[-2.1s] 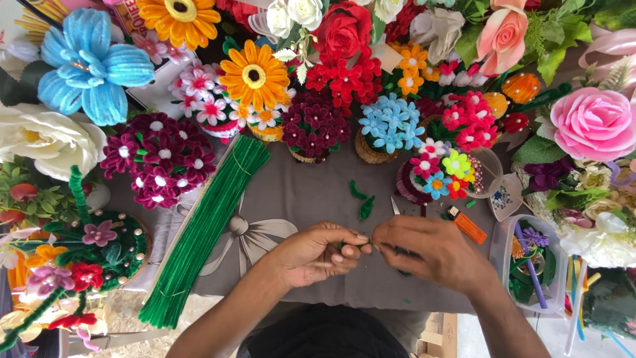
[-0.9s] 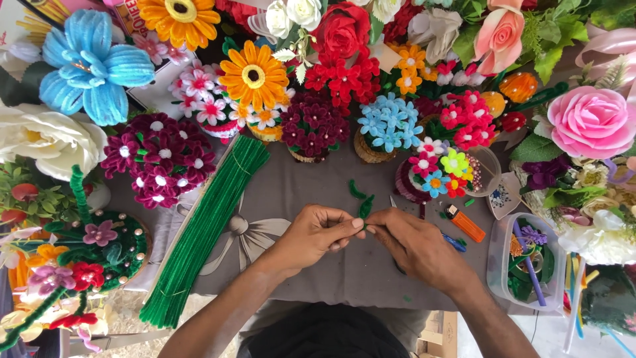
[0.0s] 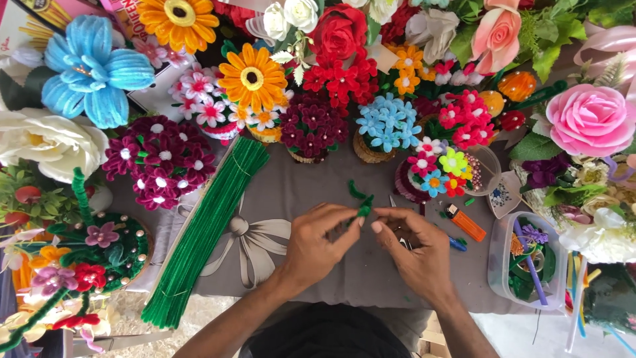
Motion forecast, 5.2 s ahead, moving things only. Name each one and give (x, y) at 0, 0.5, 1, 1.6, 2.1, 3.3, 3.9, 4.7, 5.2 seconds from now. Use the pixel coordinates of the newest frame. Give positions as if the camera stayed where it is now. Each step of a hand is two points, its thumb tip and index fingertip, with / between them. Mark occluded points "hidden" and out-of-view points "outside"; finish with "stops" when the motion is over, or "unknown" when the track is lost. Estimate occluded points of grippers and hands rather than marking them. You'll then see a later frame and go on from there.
green pipe cleaner leaf: (364, 212) (372, 218) (370, 212) (369, 212) (373, 223) (364, 216) (369, 220) (366, 207) (368, 207)
left hand: (360, 222)/(363, 214) (366, 222)/(368, 220) (359, 219)/(362, 216) (361, 215)/(363, 217) (366, 218)/(366, 226) (358, 211)/(361, 220) (359, 214)/(365, 222) (359, 203)/(364, 209) (359, 210)/(364, 210)
right hand: (376, 228)/(375, 213) (381, 221)/(376, 210) (382, 215)/(375, 218) (376, 217)/(370, 211) (378, 223)/(375, 218) (371, 212)/(368, 217) (381, 214)/(373, 220) (378, 203)/(372, 208) (388, 199)/(368, 207)

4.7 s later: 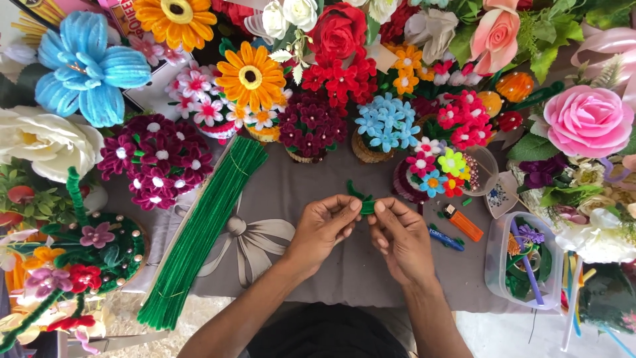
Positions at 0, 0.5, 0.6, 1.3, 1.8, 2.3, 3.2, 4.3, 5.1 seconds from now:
green pipe cleaner leaf: (367, 207) (370, 207) (368, 207) (369, 215) (370, 219) (374, 216) (371, 213) (369, 218) (365, 219)
left hand: (359, 203)/(364, 209) (360, 210)/(365, 210) (356, 210)/(362, 211) (362, 214)/(364, 221) (365, 217)/(367, 221) (366, 219)/(367, 219) (360, 210)/(363, 217) (358, 212)/(364, 222) (358, 218)/(360, 219)
right hand: (379, 203)/(372, 209) (389, 199)/(368, 207) (382, 205)/(367, 207) (376, 219)/(374, 209) (376, 222)/(376, 217) (379, 220)/(373, 216) (372, 213)/(367, 215) (376, 217)/(371, 221) (374, 214)/(368, 222)

